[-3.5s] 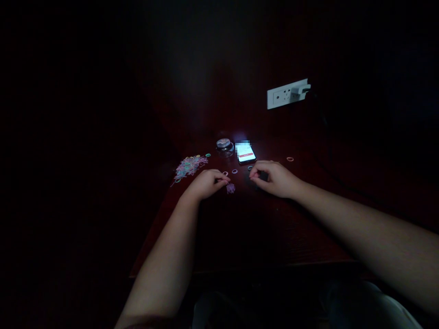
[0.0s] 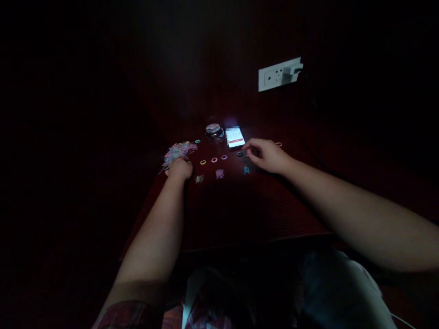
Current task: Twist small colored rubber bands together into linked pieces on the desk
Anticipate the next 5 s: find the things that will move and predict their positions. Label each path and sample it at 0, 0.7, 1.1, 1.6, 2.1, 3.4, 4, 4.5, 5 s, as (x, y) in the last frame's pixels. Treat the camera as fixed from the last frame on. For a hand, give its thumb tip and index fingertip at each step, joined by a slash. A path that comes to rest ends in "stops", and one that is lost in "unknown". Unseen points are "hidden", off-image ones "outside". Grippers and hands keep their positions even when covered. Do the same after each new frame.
left hand: (193, 162)/(190, 160) (200, 161)/(201, 162) (207, 171)/(208, 171) (209, 174)/(210, 176) (210, 178)/(218, 168) (212, 183)/(223, 170) (222, 181)/(227, 169) (223, 180)/(228, 169) (185, 161)/(189, 158)

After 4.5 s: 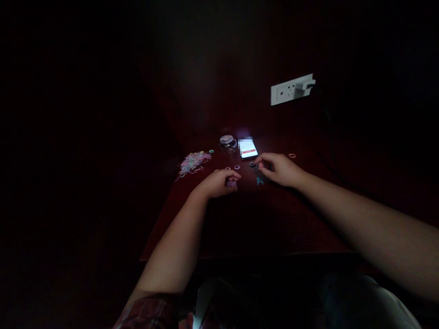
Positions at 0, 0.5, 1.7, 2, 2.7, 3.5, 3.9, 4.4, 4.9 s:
left hand: (236, 190)/(241, 179) (200, 170)/(203, 167) (199, 171)/(198, 167) (199, 170)/(198, 168) (192, 167)/(195, 164) (251, 167)/(252, 166) stops

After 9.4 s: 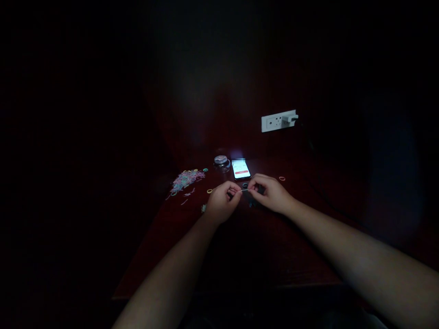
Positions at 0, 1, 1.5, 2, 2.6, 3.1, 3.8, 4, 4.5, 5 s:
green linked strand: (245, 190) (242, 187) (249, 183) (262, 183) stops
small pink band: hidden hidden hidden hidden hidden hidden hidden hidden (190, 191) (204, 192)
left hand: (241, 193)/(240, 192) (230, 189)/(230, 189) (197, 207)/(197, 207) (199, 209)/(199, 208) (208, 212)/(207, 202) (207, 211)/(210, 209) (181, 199)/(182, 201) (182, 191)/(183, 192) (188, 194)/(188, 195) (184, 190)/(185, 191)
right hand: (251, 190)/(250, 193) (252, 190)/(251, 190) (256, 183)/(256, 183) (274, 168)/(276, 175) (273, 170)/(274, 176) (272, 171)/(273, 177) (271, 171)/(272, 177) stops

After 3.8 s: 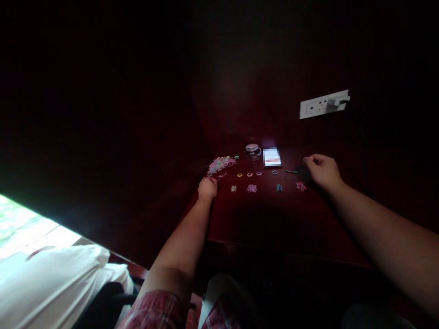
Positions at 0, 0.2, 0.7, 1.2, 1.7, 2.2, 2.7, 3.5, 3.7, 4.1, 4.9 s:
small pink band: hidden hidden (223, 174) (235, 176) stops
left hand: (216, 180)/(216, 182) (217, 173)/(217, 174) (221, 177)/(221, 177) (218, 173)/(219, 174) (217, 174)/(220, 172) (216, 175)/(219, 172) (217, 173)/(219, 173) (219, 177)/(219, 177) (218, 175)/(218, 177) (215, 172)/(216, 172) (214, 172)/(217, 172)

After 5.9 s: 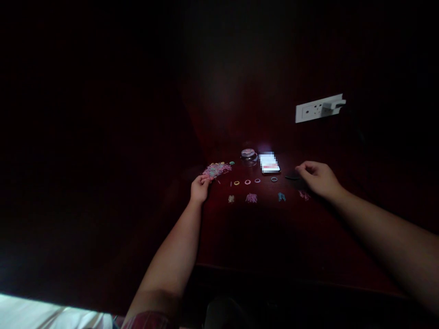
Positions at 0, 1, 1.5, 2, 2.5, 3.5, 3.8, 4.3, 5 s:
small pastel linked bands: hidden hidden hidden hidden (211, 181) (267, 199) stops
left hand: (209, 178)/(209, 177) (212, 182)/(212, 177) (213, 183)/(211, 182) (213, 182)/(211, 179) (216, 182)/(209, 181) (264, 202)/(260, 198) (262, 201)/(259, 197) (263, 202)/(261, 199) (265, 201)/(266, 199)
right hand: (295, 168)/(302, 176) (295, 169)/(301, 177) (295, 168)/(300, 176) (293, 168)/(300, 177) (294, 169)/(300, 177) (271, 200)/(269, 200) (273, 200)/(271, 201) (271, 200)/(272, 202) (271, 195)/(271, 199)

